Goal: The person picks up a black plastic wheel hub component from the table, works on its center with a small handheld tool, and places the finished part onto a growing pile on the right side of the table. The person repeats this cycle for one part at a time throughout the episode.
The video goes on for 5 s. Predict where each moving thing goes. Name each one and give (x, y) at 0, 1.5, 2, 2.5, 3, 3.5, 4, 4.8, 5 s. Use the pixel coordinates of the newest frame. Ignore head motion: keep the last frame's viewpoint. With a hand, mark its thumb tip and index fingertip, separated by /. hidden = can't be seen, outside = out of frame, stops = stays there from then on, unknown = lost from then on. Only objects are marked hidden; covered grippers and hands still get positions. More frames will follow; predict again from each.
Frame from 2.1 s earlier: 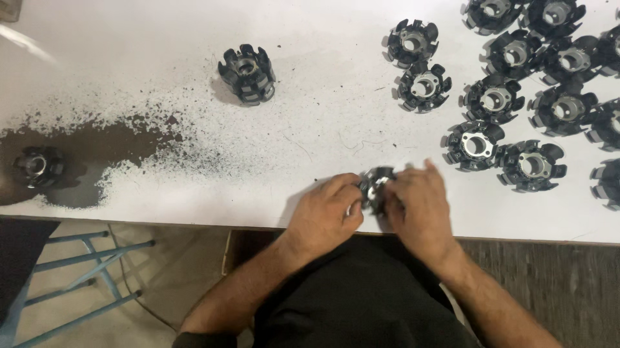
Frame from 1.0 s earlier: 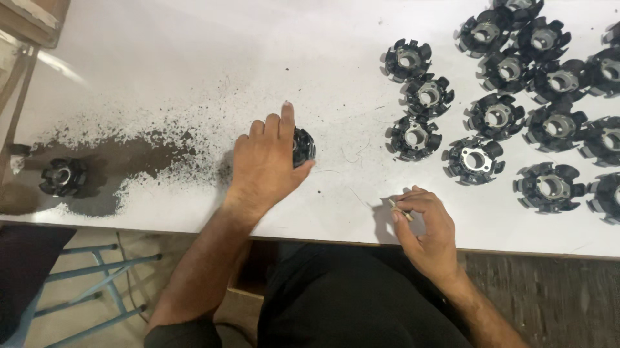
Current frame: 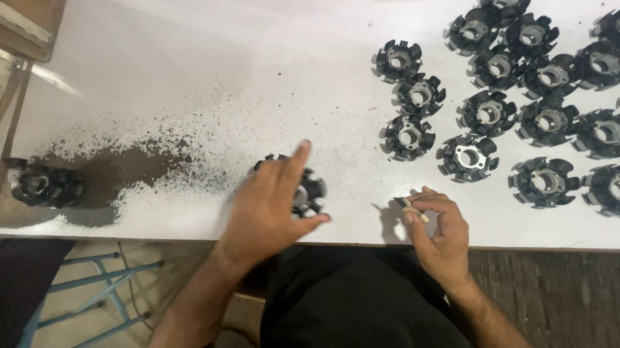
black plastic wheel hub: (301, 193) (354, 220) (357, 218) (361, 214) (358, 220) stops
small handheld blade tool: (412, 208) (379, 231) (377, 229) (378, 227) (386, 222) (381, 222) (380, 217) (378, 219) (382, 223)
left hand: (328, 225)/(304, 148) (355, 222)/(354, 213) (360, 221)/(356, 214) (359, 218)/(356, 210) (354, 216)/(353, 199) (351, 211)/(349, 203) (352, 210)/(352, 201) (353, 220)/(353, 210) (354, 209)/(351, 200)
right hand: (407, 214)/(416, 205) (373, 233)/(377, 223) (372, 231)/(375, 222) (375, 230)/(375, 223) (382, 222)/(385, 213) (374, 222)/(378, 213) (372, 219)/(377, 209) (368, 220)/(372, 208) (372, 222)/(377, 213)

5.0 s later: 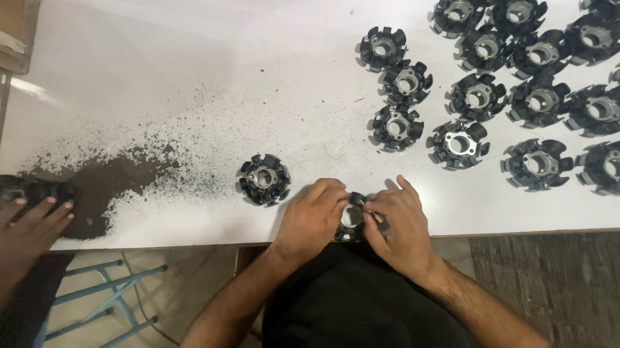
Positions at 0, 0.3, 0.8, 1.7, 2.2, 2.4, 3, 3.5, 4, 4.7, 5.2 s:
black plastic wheel hub: (351, 217) (349, 217) (345, 217) (344, 218) (424, 159) (431, 157) stops
black plastic wheel hub: (264, 178) (264, 178) (264, 178) (264, 178) (269, 172) (299, 187) (351, 207) stops
small handheld blade tool: (375, 216) (371, 220) (370, 222) (366, 214) (450, 149) (434, 175) (384, 208) (382, 214) stops
left hand: (346, 203)/(343, 194) (343, 208)/(342, 201) (341, 213)/(338, 204) (344, 216)/(338, 208) (299, 183)/(256, 133) (321, 214)/(288, 152) (352, 212)/(344, 208) (357, 222)/(351, 202) (350, 211)/(346, 202) (354, 208)/(347, 204) (351, 204)/(342, 200)
right hand: (366, 215)/(369, 206) (363, 223)/(366, 213) (363, 226)/(365, 215) (367, 221)/(365, 211) (444, 153)/(452, 147) (429, 177)/(439, 171) (375, 209)/(377, 200) (376, 214)/(381, 205) (369, 217)/(370, 207) stops

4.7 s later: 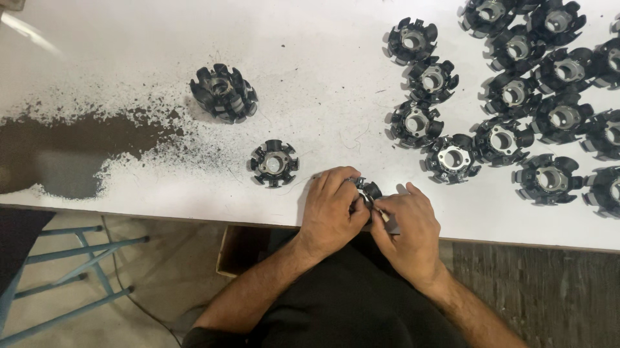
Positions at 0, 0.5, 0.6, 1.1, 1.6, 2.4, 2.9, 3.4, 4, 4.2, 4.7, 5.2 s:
black plastic wheel hub: (361, 198) (358, 199) (360, 200) (359, 202) (357, 204) (356, 206) (357, 207) (359, 207) (393, 184) (430, 163) (451, 140) (451, 140)
black plastic wheel hub: (273, 162) (273, 162) (273, 162) (273, 162) (273, 162) (273, 162) (273, 162) (273, 162) (273, 162) (276, 162) (324, 187) (361, 205)
small handheld blade tool: (382, 213) (384, 211) (392, 206) (388, 204) (385, 203) (383, 203) (376, 213) (373, 215) (413, 188) (447, 160) (410, 179) (386, 206)
left hand: (360, 202)/(354, 197) (358, 197)/(350, 192) (355, 195)/(346, 186) (354, 200)/(352, 183) (347, 199)/(350, 191) (345, 201)/(348, 193) (347, 201)/(347, 192) (341, 203)/(343, 196) (322, 192)/(310, 179) (292, 175)/(253, 141) (327, 211)/(326, 148) (361, 205)/(351, 203)
right hand: (374, 213)/(379, 204) (377, 211)/(379, 199) (384, 205)/(392, 196) (379, 201)/(385, 196) (376, 202)/(381, 195) (373, 203)/(379, 195) (368, 215)/(372, 205) (365, 217)/(369, 207) (403, 185)/(410, 177) (441, 160)/(449, 152) (407, 187)/(418, 179) (380, 204)/(387, 197)

